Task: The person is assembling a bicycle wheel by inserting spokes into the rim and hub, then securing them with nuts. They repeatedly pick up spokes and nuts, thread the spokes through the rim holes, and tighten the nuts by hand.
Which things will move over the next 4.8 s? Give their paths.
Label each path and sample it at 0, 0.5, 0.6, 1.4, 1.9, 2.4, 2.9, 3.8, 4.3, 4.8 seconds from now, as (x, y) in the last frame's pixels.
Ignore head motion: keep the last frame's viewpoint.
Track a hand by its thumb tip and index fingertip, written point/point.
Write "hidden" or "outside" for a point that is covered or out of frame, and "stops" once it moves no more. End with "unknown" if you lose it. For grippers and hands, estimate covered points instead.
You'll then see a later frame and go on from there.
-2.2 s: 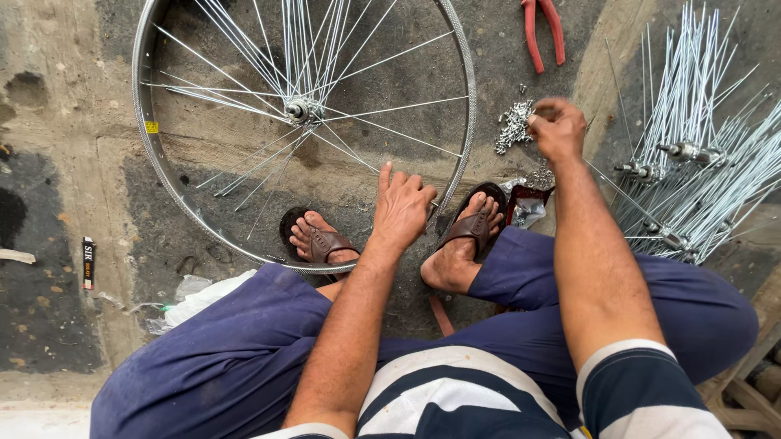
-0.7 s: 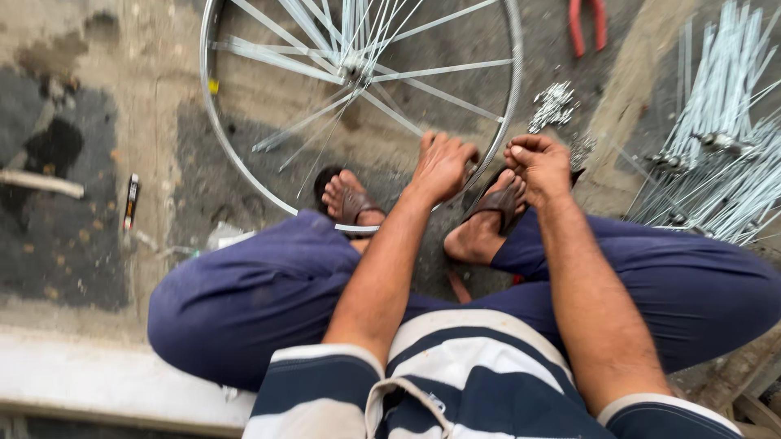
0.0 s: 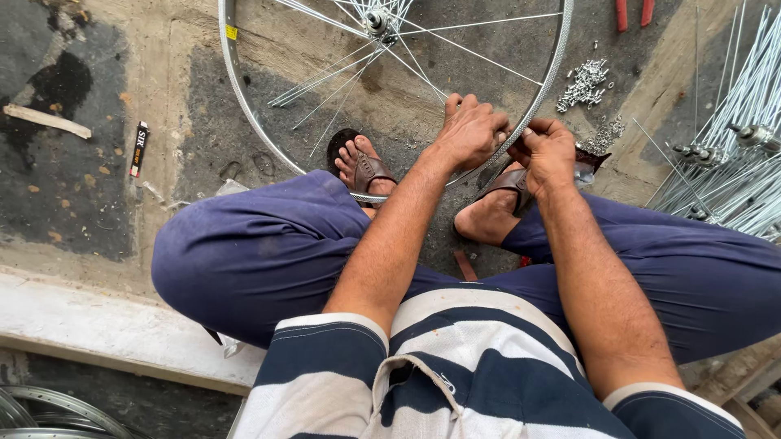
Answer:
bicycle wheel being laced (rim, hub and loose spokes): (390, 37) (386, 38) (381, 43) (380, 70) (380, 69) (379, 60) (370, 16) (384, 7) (377, 19) (364, 22)
left hand: (506, 133)/(504, 133) (461, 91)/(417, 79) (460, 99)/(436, 93) (486, 129)/(486, 137) (485, 125)/(483, 139) (484, 125)/(484, 137) (491, 134)/(481, 132) (491, 129)/(474, 108) (484, 126)/(465, 106) (465, 139)/(458, 124)
right hand: (526, 128)/(529, 122) (527, 119)/(528, 111) (527, 116)/(529, 107) (503, 163)/(506, 153) (487, 158)/(503, 152) (491, 157)/(494, 146) (493, 153)/(497, 141) (503, 143)/(506, 130) (493, 137)/(496, 126) (467, 139)/(474, 122)

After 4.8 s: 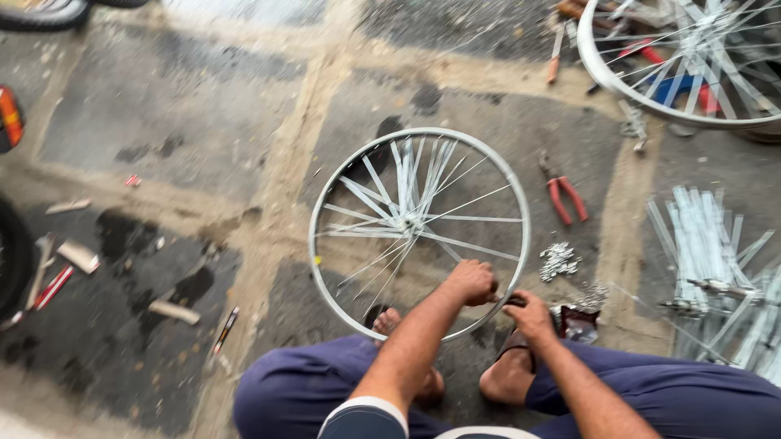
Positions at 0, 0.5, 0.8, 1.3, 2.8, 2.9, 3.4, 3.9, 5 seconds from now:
bicycle wheel being laced (rim, hub and loose spokes): (419, 230) (404, 229) (406, 228) (403, 232) (431, 203) (428, 203) (429, 203) (430, 204) (433, 215)
left hand: (498, 304)/(491, 293) (488, 285)/(485, 285) (490, 283)/(487, 282) (489, 289)/(486, 285) (301, 195)/(296, 194) (302, 205)/(300, 201) (306, 206)/(303, 202) (308, 214)/(301, 209) (320, 153)/(319, 144)
right hand: (501, 307)/(505, 295) (493, 303)/(497, 287) (492, 300)/(499, 284) (490, 302)/(497, 288) (525, 294)/(539, 278) stops

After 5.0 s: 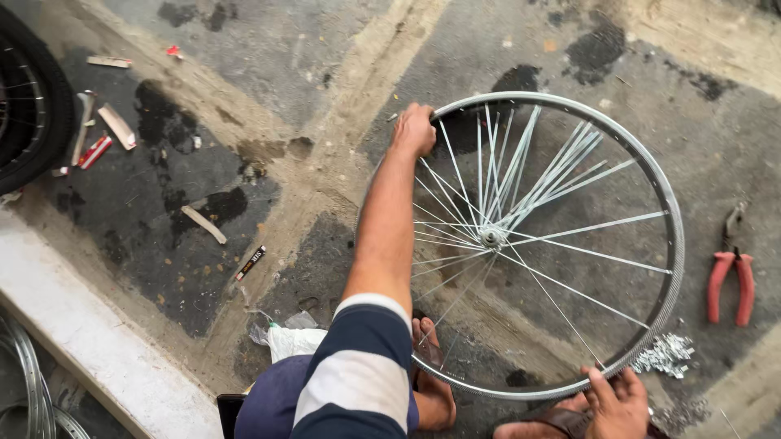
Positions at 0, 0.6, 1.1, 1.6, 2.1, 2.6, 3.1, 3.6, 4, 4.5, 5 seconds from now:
left hand: (424, 125)/(428, 115) (429, 127)/(434, 121) (437, 127)/(432, 115) (435, 130)/(436, 116) (438, 123)/(442, 109) (478, 110)/(487, 103) (482, 108)/(495, 98) (524, 93)/(536, 95) (522, 98)/(537, 99) (537, 100)/(545, 103) (533, 102)/(542, 100)

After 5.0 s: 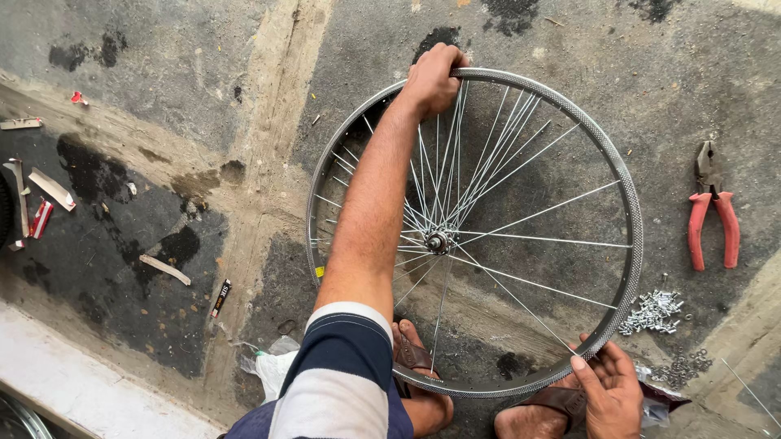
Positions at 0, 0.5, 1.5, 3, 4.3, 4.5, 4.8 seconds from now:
left hand: (456, 77)/(464, 72) (464, 77)/(472, 73) (522, 73)/(528, 90) (587, 115)/(577, 129) (569, 119)/(573, 118) (571, 140)/(559, 127) (569, 143)/(566, 140)
right hand: (578, 359)/(598, 337) (579, 364)/(599, 341) (581, 369)/(596, 343) (577, 369)/(595, 342) (575, 371)/(591, 348) stops

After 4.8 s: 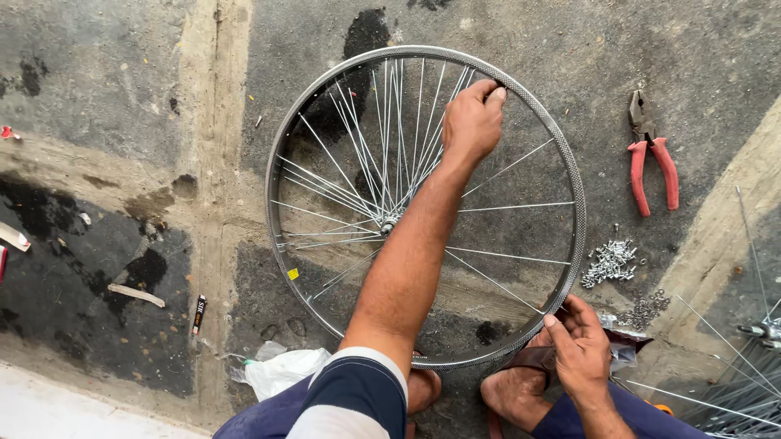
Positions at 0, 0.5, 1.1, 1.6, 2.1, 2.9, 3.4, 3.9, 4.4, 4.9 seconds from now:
bicycle wheel being laced (rim, hub and loose spokes): (421, 211) (418, 213) (412, 213) (414, 201) (412, 215) (414, 224) (412, 223) (429, 201) (416, 208) (399, 221)
left hand: (500, 90)/(499, 86) (500, 101)/(505, 101) (500, 93)/(502, 85) (502, 101)/(497, 82) (535, 306)/(537, 287) (533, 285)/(534, 278) (427, 264)/(390, 244) (443, 246)/(437, 247) (446, 281)/(437, 272) (461, 275)/(427, 258)
right hand: (549, 318)/(561, 294) (546, 322)/(557, 296) (544, 324)/(556, 296) (554, 310)/(559, 295) (542, 319)/(555, 279) (532, 314)/(543, 276) (543, 309)/(553, 268) (550, 303)/(567, 256) (524, 283)/(541, 250) (495, 345)/(487, 309)

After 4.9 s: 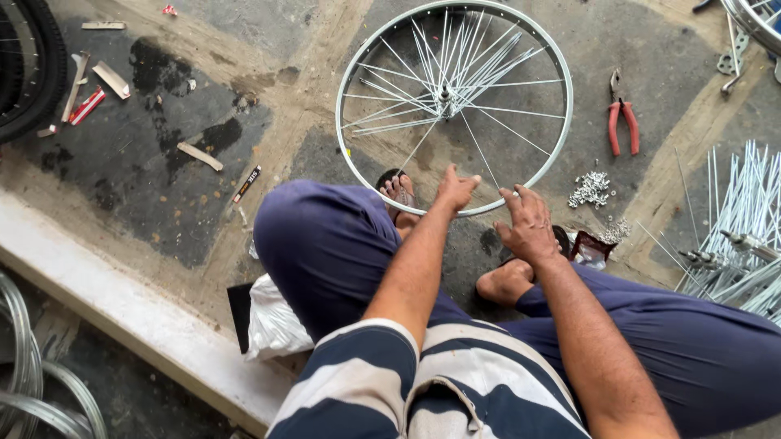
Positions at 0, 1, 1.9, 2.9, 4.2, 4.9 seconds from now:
bicycle wheel being laced (rim, hub and loose spokes): (453, 104) (460, 99) (458, 101) (464, 118) (468, 121) (463, 127)
left hand: (478, 178)/(450, 163) (449, 94)/(439, 84) (458, 155)/(460, 159) (501, 208)/(495, 205) (516, 199)/(501, 187) (514, 193)/(504, 186)
right hand: (497, 223)/(504, 187) (484, 213)/(484, 199) (487, 218)/(488, 197) (498, 257)/(488, 243) (622, 220)/(618, 212) (607, 174)/(607, 174)

